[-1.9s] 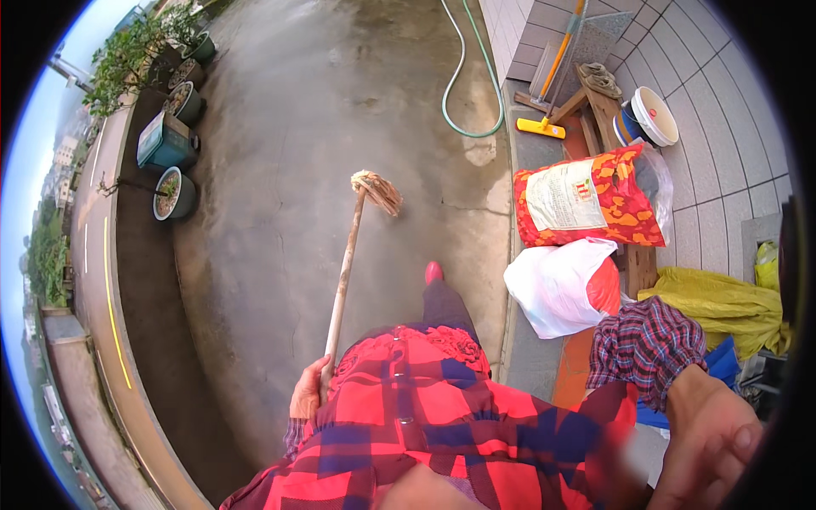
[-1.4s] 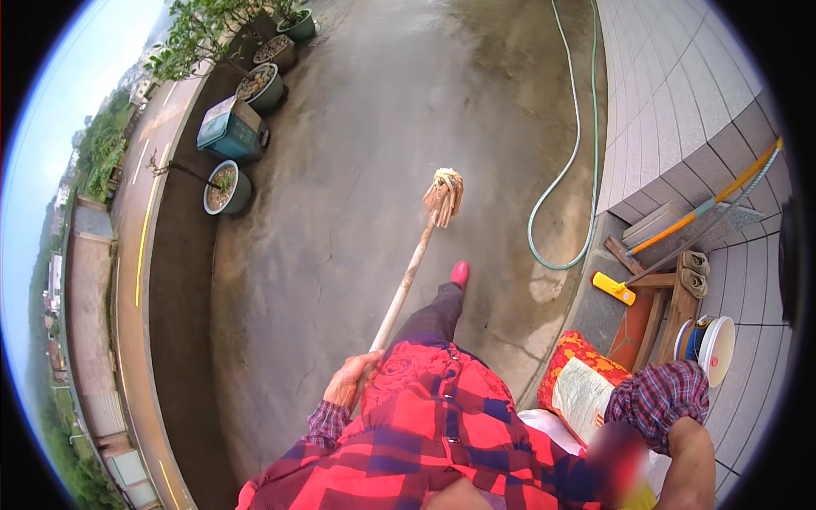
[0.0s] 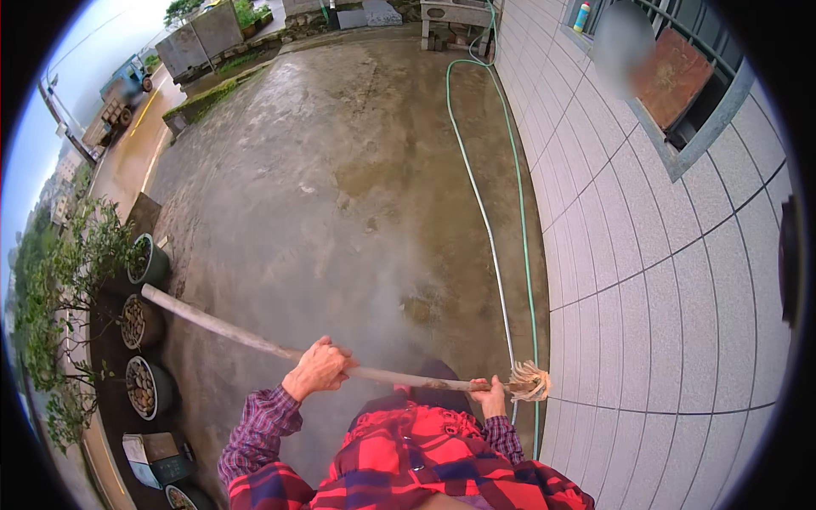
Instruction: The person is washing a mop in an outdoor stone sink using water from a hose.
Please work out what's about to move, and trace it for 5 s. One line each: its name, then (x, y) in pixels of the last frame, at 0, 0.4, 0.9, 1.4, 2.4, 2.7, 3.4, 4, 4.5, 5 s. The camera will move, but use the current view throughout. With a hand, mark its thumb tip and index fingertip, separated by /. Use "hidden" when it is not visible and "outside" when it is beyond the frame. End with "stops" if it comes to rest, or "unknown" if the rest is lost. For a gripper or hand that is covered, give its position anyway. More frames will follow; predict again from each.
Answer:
wooden-handled mop with orange strands: (363, 372) (392, 242) (387, 140) (402, 70) (421, 27) (430, 20) outside outside outside (444, 2)
left hand: (343, 376)/(353, 365) (381, 213)/(381, 209) (359, 128)/(357, 124) (391, 51)/(389, 49) (386, 31)/(384, 30) (392, 25)/(390, 25) outside outside outside outside
right hand: (498, 376)/(486, 381) (506, 289)/(496, 288) (477, 153)/(468, 153) (476, 100)/(471, 97) (448, 25)/(446, 25) (446, 14)/(446, 14) outside (456, 8)/(454, 13) outside (460, 34)/(463, 35)

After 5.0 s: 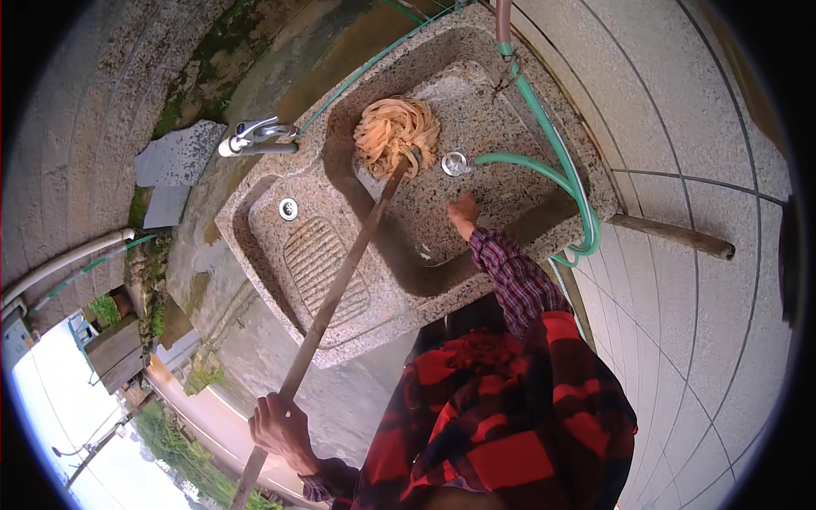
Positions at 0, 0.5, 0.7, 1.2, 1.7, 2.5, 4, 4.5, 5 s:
wooden-handled mop with orange strands: (347, 272) (359, 282) (361, 283) (362, 282) (360, 271) (374, 298) (391, 316) (399, 314) (398, 307)
green garden hose: (578, 198) (578, 198) (578, 198) (578, 198) (578, 198) (578, 198) (578, 198) (557, 159) (553, 194)
left hand: (277, 398)/(280, 406) (302, 411)/(304, 415) (304, 413)/(306, 416) (302, 416)/(303, 421) (302, 409)/(303, 412) (352, 383)/(351, 384) (374, 403)/(369, 394) (379, 397)/(371, 398) (379, 391)/(369, 392)
right hand: (450, 201)/(459, 197) (460, 173)/(466, 171) (461, 171)/(464, 164) (451, 174)/(453, 164) (436, 191)/(441, 163) outside (506, 54)/(503, 45) (542, 166)/(539, 152) (518, 171)/(514, 151)

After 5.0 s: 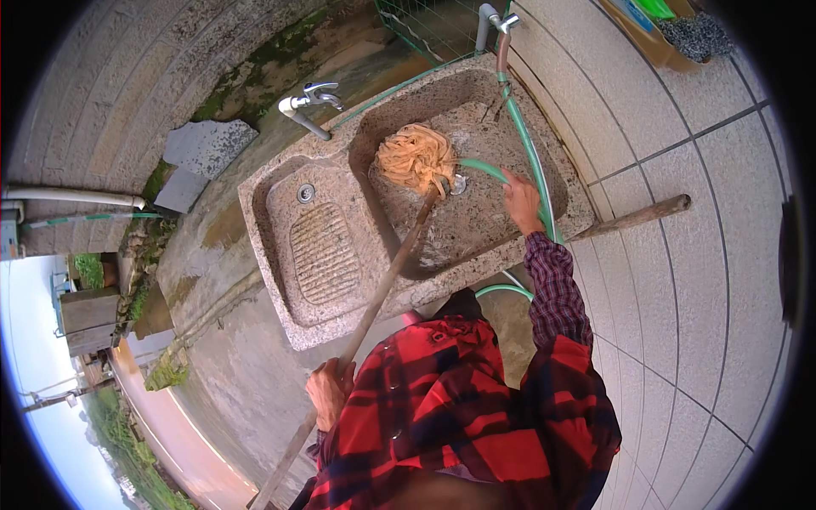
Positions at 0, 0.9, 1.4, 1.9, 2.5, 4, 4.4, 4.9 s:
wooden-handled mop with orange strands: (386, 283) (390, 264) (379, 281) (382, 292) (375, 291) (331, 254) (294, 247) (339, 204)
green garden hose: (535, 207) (545, 264) (562, 185) (544, 164) (556, 197) stops
left hand: (351, 366)/(340, 367) (336, 358)/(325, 357) (341, 360)/(330, 358) (351, 366)/(339, 363) (342, 361)/(329, 356) (170, 368)/(170, 405) (128, 404)/(132, 433) (78, 407)/(87, 415)
right hand: (506, 186)/(504, 168) (544, 273)/(553, 269) (566, 181)/(566, 178) (545, 172)/(557, 164) (512, 192)/(525, 179) (385, 177)/(384, 184) (363, 161)/(355, 171) (368, 155)/(358, 167)

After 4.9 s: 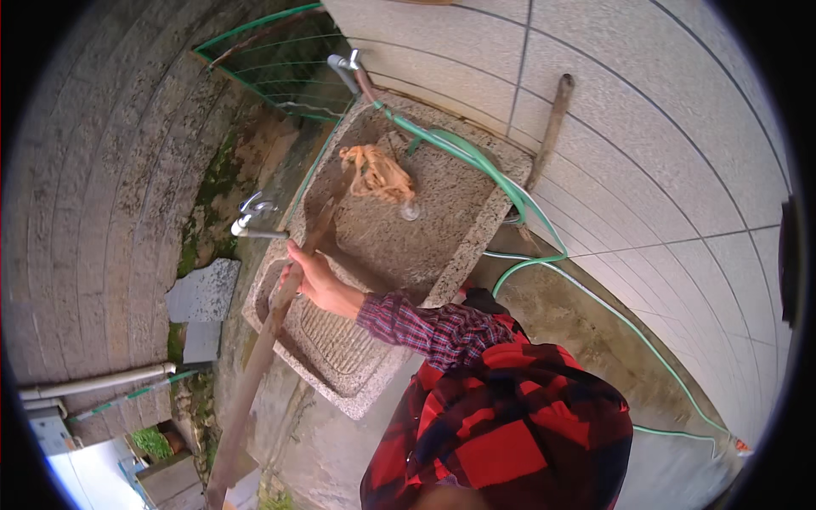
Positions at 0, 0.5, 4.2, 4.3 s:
wooden-handled mop with orange strands: (286, 293) (443, 255) (310, 266) (301, 280)
left hand: outside (282, 192)/(276, 209) (198, 410)/(205, 411) (207, 422)/(212, 422)
right hand: (293, 246)/(295, 258) (579, 316)/(578, 315) (362, 243)/(352, 256) (351, 243)/(341, 259)

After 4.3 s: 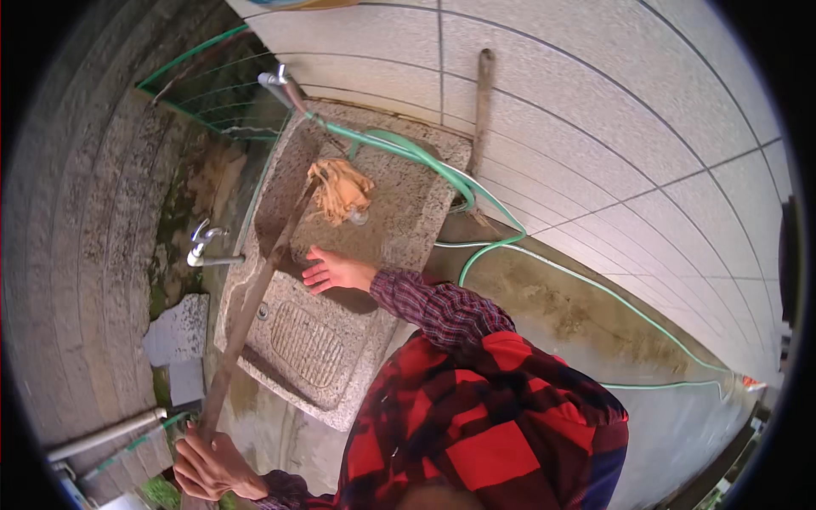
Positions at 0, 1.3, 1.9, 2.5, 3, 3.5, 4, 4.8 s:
wooden-handled mop with orange strands: (259, 289) (280, 330) (292, 365) (285, 350) (269, 376) (240, 348) (294, 355) (289, 349)
left hand: (189, 438)/(193, 438) outside outside outside outside outside outside outside
right hand: (309, 249)/(303, 266) (289, 238)/(292, 244) (286, 286)/(292, 293) (290, 251)/(296, 260) (279, 285)/(279, 298) (251, 248)/(254, 270) (301, 236)/(310, 246) (291, 235)/(297, 246)

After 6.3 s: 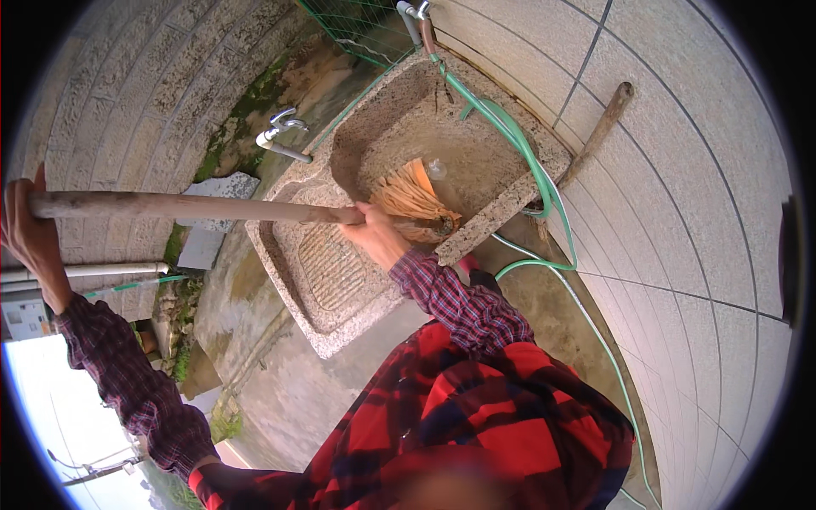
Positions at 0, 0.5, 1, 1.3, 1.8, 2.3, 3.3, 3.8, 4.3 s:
wooden-handled mop with orange strands: (293, 212) (326, 240) (316, 252) (318, 259) (312, 259) (274, 264) (321, 269) (313, 239) (350, 246)
left hand: (40, 171)/(33, 186) (140, 397)/(150, 418) (178, 369)/(191, 404) (190, 394)/(191, 414) (204, 393)/(202, 413) unknown
right hand: (358, 204)/(353, 206) (377, 171)/(378, 176) (365, 186)/(367, 191) (371, 174)/(369, 181) (355, 187)/(360, 188) (299, 196)/(301, 211) (380, 168)/(378, 176) (310, 192)/(310, 210) (388, 157)/(390, 169)

